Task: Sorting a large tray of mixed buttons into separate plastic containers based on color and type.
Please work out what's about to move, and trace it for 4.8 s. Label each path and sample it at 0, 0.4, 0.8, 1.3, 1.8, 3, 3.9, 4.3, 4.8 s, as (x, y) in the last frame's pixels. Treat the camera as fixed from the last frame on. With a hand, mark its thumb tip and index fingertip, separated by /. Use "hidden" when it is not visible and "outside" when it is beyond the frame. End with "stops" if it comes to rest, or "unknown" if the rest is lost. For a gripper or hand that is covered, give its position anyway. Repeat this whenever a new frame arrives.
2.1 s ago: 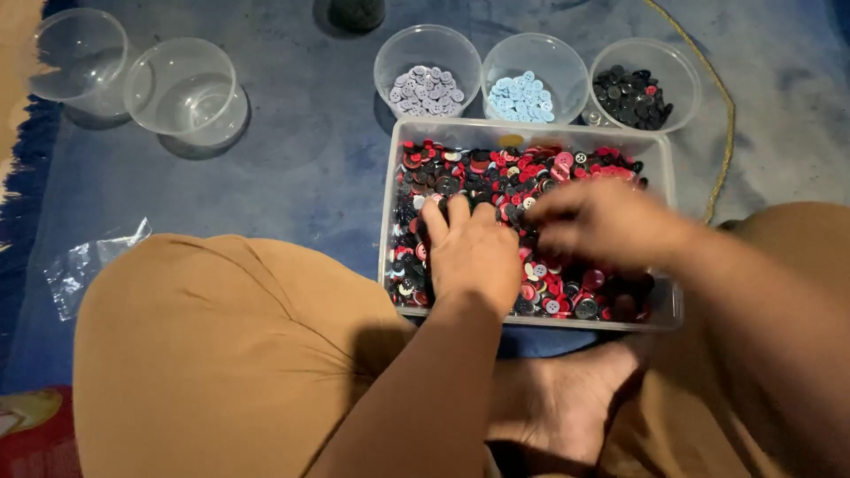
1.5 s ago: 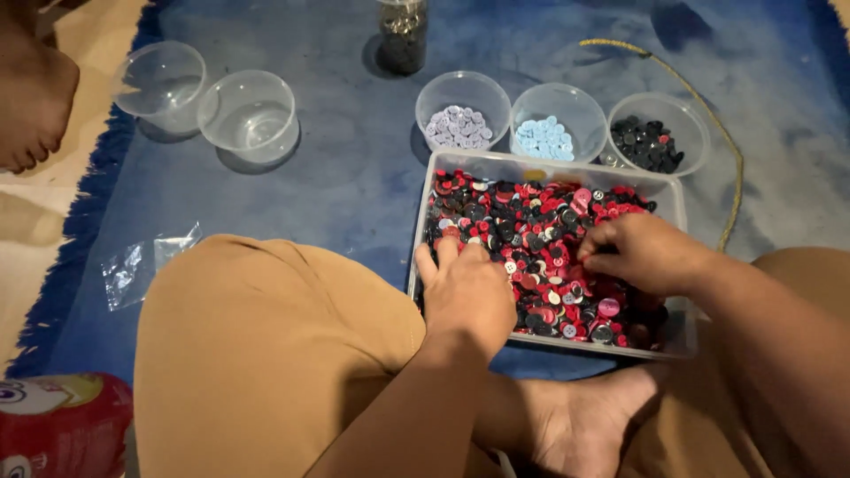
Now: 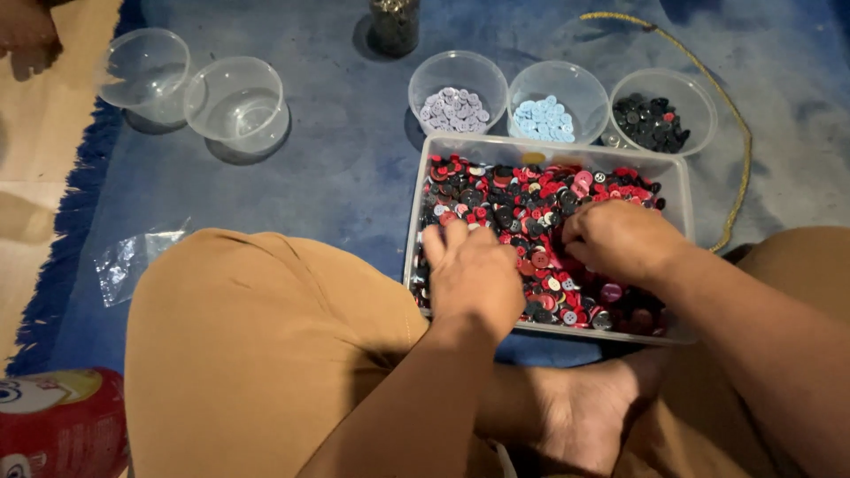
left hand: (506, 269)/(506, 270) (525, 254)/(525, 260) (534, 251)/(530, 259) (557, 231)/(551, 248) (510, 247)/(504, 259) (491, 283)/(504, 272) (501, 275)/(502, 278) (500, 274)/(500, 277) (498, 276)/(499, 270)
right hand: (574, 249)/(571, 247) (605, 266)/(607, 267) (586, 293)/(584, 286) (575, 252)/(570, 248) (666, 158)/(656, 159) (605, 231)/(589, 227) (563, 243)/(559, 239) (568, 242)/(569, 241) (622, 172)/(612, 159)

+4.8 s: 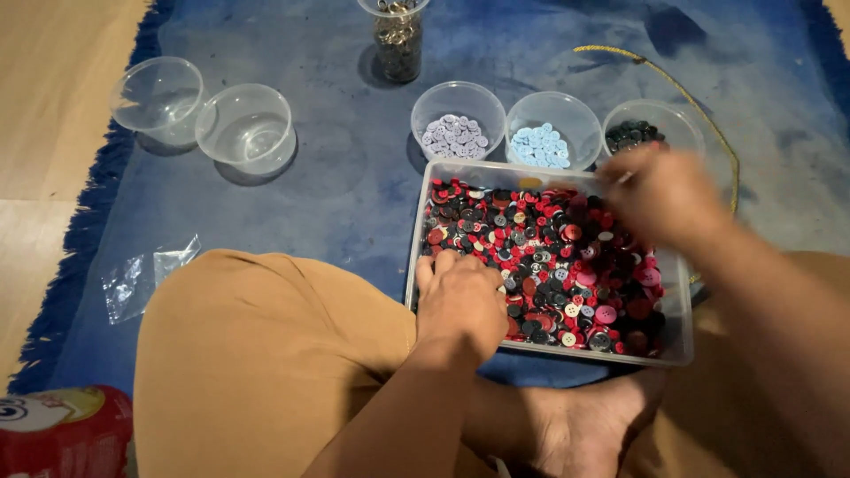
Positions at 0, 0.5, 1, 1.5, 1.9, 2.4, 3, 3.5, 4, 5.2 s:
black button: hidden hidden (582, 242) (631, 174) hidden hidden hidden hidden hidden hidden
black button: hidden hidden hidden hidden hidden hidden hidden hidden (551, 286) (529, 290)
left hand: (496, 294)/(497, 288) (496, 294)/(497, 293) (499, 292)/(497, 290) (498, 292)/(496, 293) (498, 291)/(496, 294) (498, 295)/(498, 291) (497, 296)/(499, 288) (508, 306)/(513, 309) (510, 306)/(512, 298) (518, 289)/(518, 302)
right hand: (616, 194)/(606, 182) (554, 253)/(553, 250) (592, 232)/(590, 226) (633, 184)/(632, 186) (686, 148)/(684, 144) (605, 193)/(601, 190) (552, 278)/(550, 271) (567, 291)/(556, 295) (561, 286)/(563, 291) (541, 303)/(533, 300)

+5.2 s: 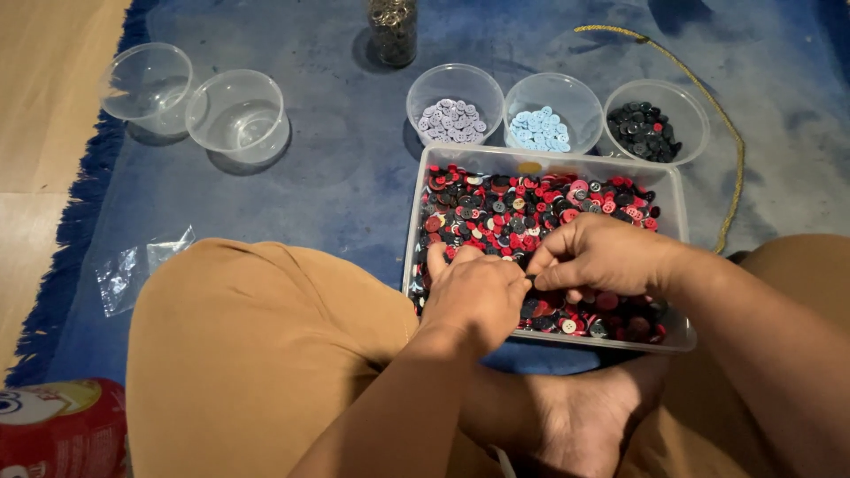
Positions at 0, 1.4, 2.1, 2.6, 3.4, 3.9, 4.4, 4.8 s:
left hand: (520, 278)/(521, 292) (512, 293)/(520, 286) (514, 295)/(516, 302) (509, 294)/(513, 307) (514, 296)/(515, 292) (509, 276)/(511, 286) (545, 313)/(527, 303) (535, 294)/(528, 299)
right hand: (544, 292)/(536, 290) (575, 286)/(573, 285) (682, 146)/(685, 138) (591, 265)/(578, 259) (575, 275)/(563, 286) (674, 133)/(669, 150) (567, 321)/(569, 309) (574, 282)/(582, 282)

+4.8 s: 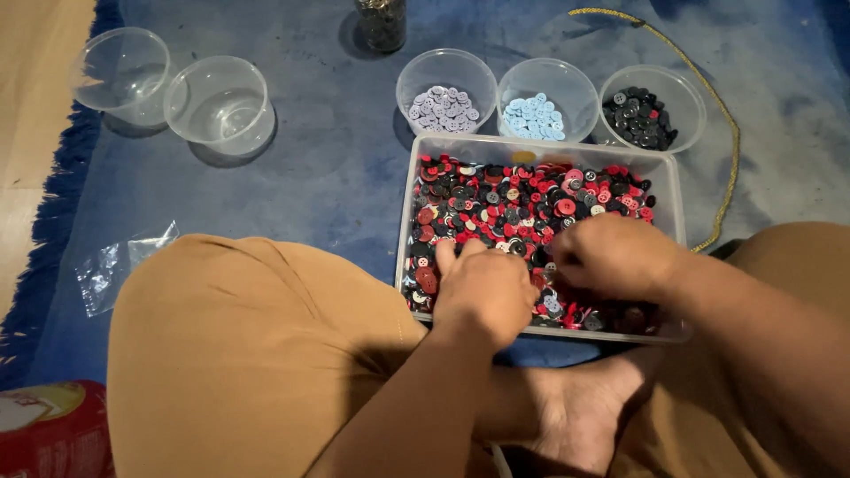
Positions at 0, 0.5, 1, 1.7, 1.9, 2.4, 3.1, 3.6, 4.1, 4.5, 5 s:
lavender button: (551, 303) (551, 303) (551, 303) (554, 279) (555, 272) (557, 255) hidden hidden hidden hidden hidden
left hand: (525, 288)/(518, 292) (523, 278)/(526, 273) (523, 258)/(532, 254) (568, 292)/(563, 299) (556, 287)/(547, 295) (545, 255)/(548, 274) (549, 252)/(552, 259) (478, 100)/(460, 112) (504, 206)/(518, 209) (509, 239)/(512, 237) (510, 224)/(508, 232)
right hand: (564, 274)/(572, 274) (542, 301)/(543, 294) (541, 252)/(537, 243) (683, 113)/(682, 98) (661, 145)/(652, 128) (566, 262)/(556, 259) (560, 252)/(552, 243) (593, 223)/(576, 218) (551, 249)/(535, 236) (590, 239)/(578, 235) (573, 250)/(562, 244)

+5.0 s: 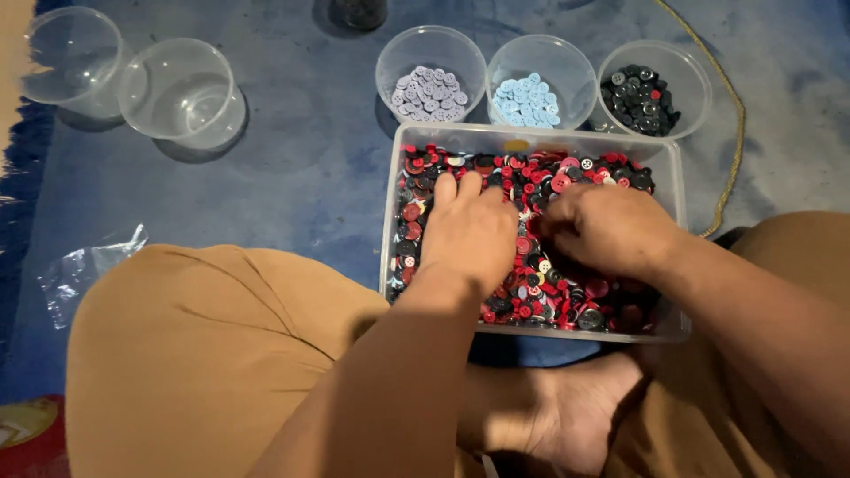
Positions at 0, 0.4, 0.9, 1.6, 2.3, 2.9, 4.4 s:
left hand: (500, 217)/(498, 224) (494, 230)/(488, 224) (501, 206)/(495, 215) (530, 198)/(544, 206) (481, 228)/(492, 234) (490, 208)/(494, 222) (475, 231)/(469, 239)
right hand: (564, 242)/(552, 236) (558, 220)/(546, 215) (540, 225)/(544, 221) (558, 210)/(549, 208) (550, 230)/(542, 224) (542, 221)/(532, 216) (508, 79)/(505, 87)

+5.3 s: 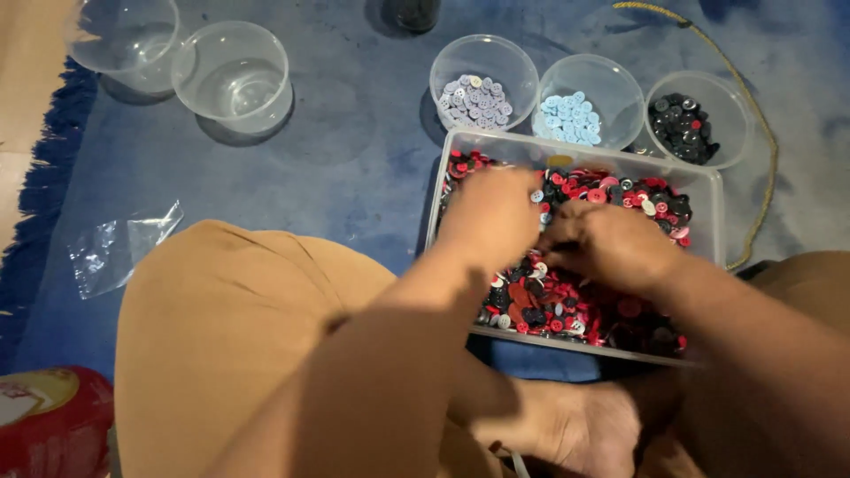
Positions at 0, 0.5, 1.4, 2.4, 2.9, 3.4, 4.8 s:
left hand: (527, 203)/(529, 203) (492, 286)/(491, 289) (514, 280)/(515, 259) (506, 244)/(503, 253) (512, 246)/(524, 254) (517, 248)/(519, 256) (533, 252)/(538, 255)
right hand: (550, 264)/(544, 251) (553, 244)/(544, 234) (558, 232)/(550, 223) (561, 256)/(565, 247) (548, 267)/(552, 262) (564, 250)/(550, 252) (540, 253)/(525, 244)

